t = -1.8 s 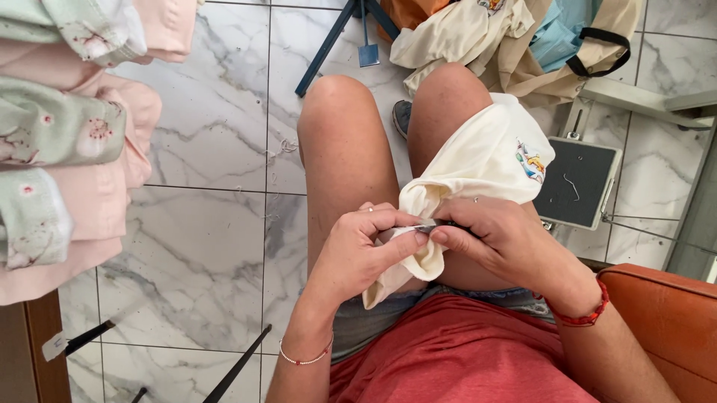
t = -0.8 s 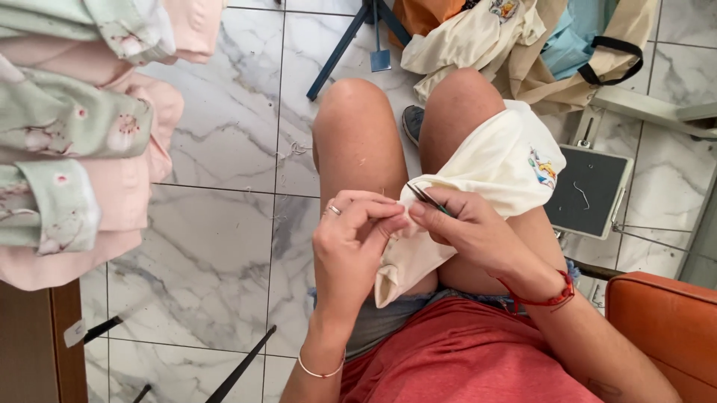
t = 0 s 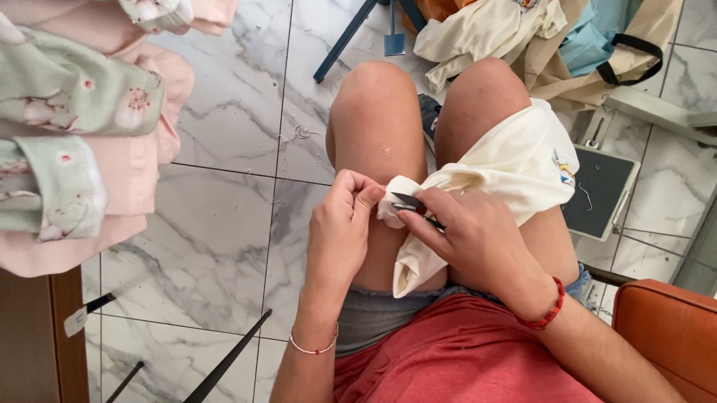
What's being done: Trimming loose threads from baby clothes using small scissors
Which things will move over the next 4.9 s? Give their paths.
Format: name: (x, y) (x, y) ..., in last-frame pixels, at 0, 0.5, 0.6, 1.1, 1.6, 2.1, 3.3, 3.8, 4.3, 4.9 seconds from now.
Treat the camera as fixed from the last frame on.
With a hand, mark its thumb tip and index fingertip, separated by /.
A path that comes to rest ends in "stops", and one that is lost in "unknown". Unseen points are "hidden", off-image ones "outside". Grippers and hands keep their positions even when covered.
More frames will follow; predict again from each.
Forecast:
small green-handled thread snips: (417, 208) (415, 215) (411, 213) (419, 201) (413, 184) (417, 175) (484, 227) (464, 228) (464, 218) (472, 225)
cream baby romper with Pooh print: (499, 174) (502, 173) (503, 172) (506, 174) (504, 175) (508, 174) (462, 141) (468, 137) stops
left hand: (378, 181)/(373, 197) (381, 180)/(375, 198) (382, 180)/(376, 199) (362, 176)/(364, 190) (377, 197)/(354, 174) (405, 249)/(390, 240) (421, 250)/(413, 255) (381, 225)/(391, 242) (407, 233)/(405, 247) (409, 239)/(404, 220)
right hand: (405, 215)/(425, 207) (405, 220)/(428, 217) (402, 220)/(426, 217) (402, 209)/(421, 210) (408, 186)/(410, 206) (416, 182)/(419, 204) (443, 221)/(437, 215) (454, 258)/(446, 267) (440, 216)/(429, 242) (425, 238)/(417, 223)

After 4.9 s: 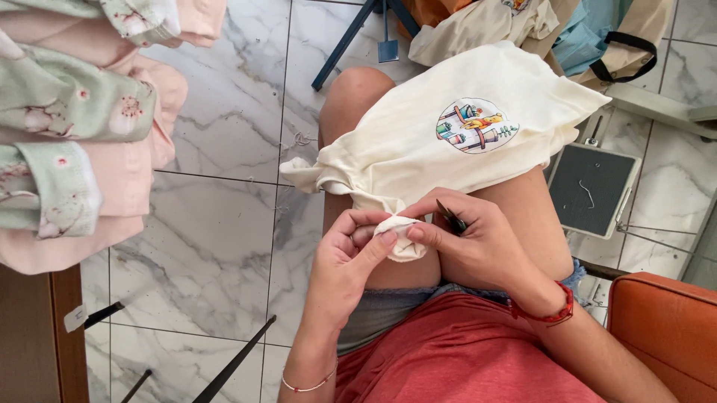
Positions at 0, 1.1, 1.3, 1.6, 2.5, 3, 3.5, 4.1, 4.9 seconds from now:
small green-handled thread snips: (450, 218) (460, 231) (500, 209) (455, 225) (632, 153) (627, 131) (608, 151) (593, 147) hidden
cream baby romper with Pooh print: (448, 131) (448, 130) (450, 129) (451, 130) (449, 136) (426, 188) (426, 215) (425, 207) outside
left hand: (391, 234)/(388, 217) (420, 237)/(398, 190) (420, 234)/(397, 184) (414, 227)/(394, 179) (347, 276)/(329, 252) unknown
right hand: (405, 231)/(399, 218) (417, 226)/(415, 222) (461, 194)/(450, 201) (450, 234)/(442, 226) (599, 123)/(610, 151) (558, 153)/(622, 155) (573, 154)/(600, 174) (548, 157)/(606, 165) outside

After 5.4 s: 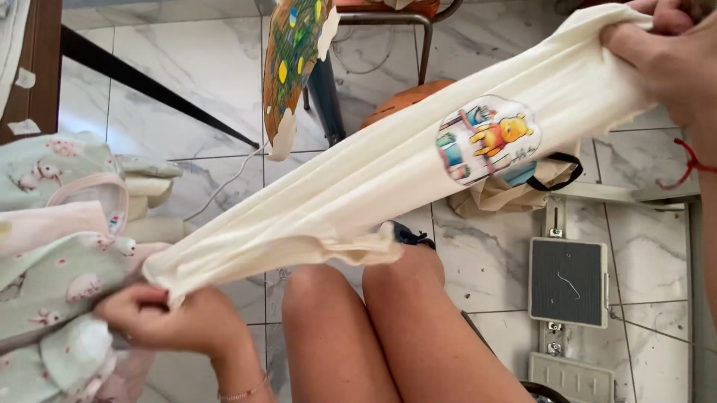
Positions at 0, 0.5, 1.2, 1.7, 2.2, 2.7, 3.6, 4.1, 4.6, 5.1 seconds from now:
small green-handled thread snips: hidden hidden (471, 353) hidden hidden hidden outside outside outside outside
cream baby romper with Pooh print: (437, 151) (579, 42) (444, 182) stops
left hand: (169, 274)/(167, 304) (280, 282)/(268, 260) outside unknown
right hand: (613, 22)/(654, 40) outside (428, 347)/(445, 370) unknown

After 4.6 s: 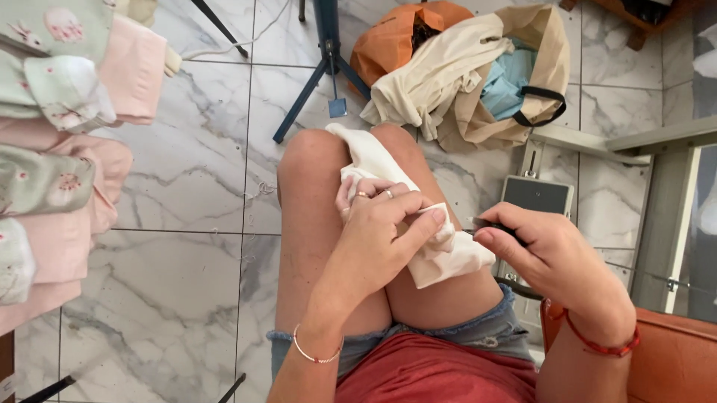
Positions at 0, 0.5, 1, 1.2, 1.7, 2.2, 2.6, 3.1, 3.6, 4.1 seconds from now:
small green-handled thread snips: (495, 227) (465, 235) (498, 211) (482, 218) (508, 210) (479, 236) (476, 235) (487, 229) (507, 197) (416, 217)
cream baby garment with neck label: (414, 207) (407, 212) (413, 208) (424, 230) (420, 209) (415, 194) (416, 194) (416, 195) (415, 201) (392, 255)
left hand: (438, 214)/(419, 238) (438, 218)/(434, 237) (439, 213)/(428, 242) (448, 195)/(454, 192) (408, 201)/(416, 208) (423, 212)/(426, 206) (433, 211)/(433, 208) (432, 214)/(432, 207) (368, 235)/(365, 229) (351, 242)/(343, 237)
right hand: (481, 234)/(483, 241) (462, 243)/(471, 253) (504, 211)/(485, 220) (441, 223)/(451, 224) (470, 215)/(483, 218) (458, 248)/(467, 241) (460, 247)/(479, 250) (473, 235)/(486, 247) (459, 199)/(479, 165) (385, 224)/(392, 213)

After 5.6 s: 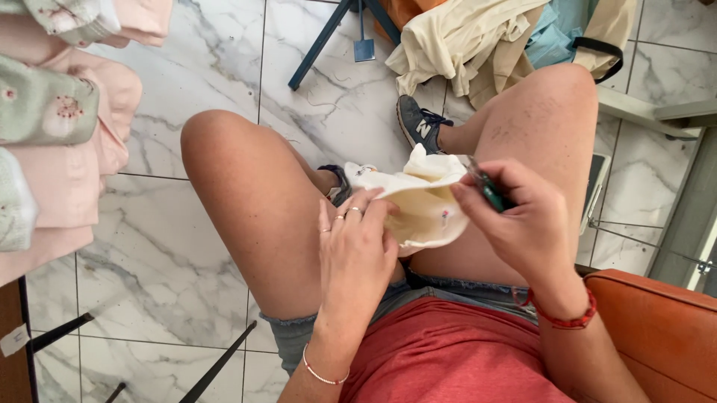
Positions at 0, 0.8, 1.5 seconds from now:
small green-handled thread snips: (485, 187) (496, 162) (506, 170)
cream baby garment with neck label: (417, 201) (424, 187) (442, 191)
left hand: (381, 235)/(393, 213) (407, 197)/(399, 192) (407, 219)/(385, 208)
right hand: (456, 189)/(466, 180) (462, 180)/(475, 155) (479, 181)/(472, 171)

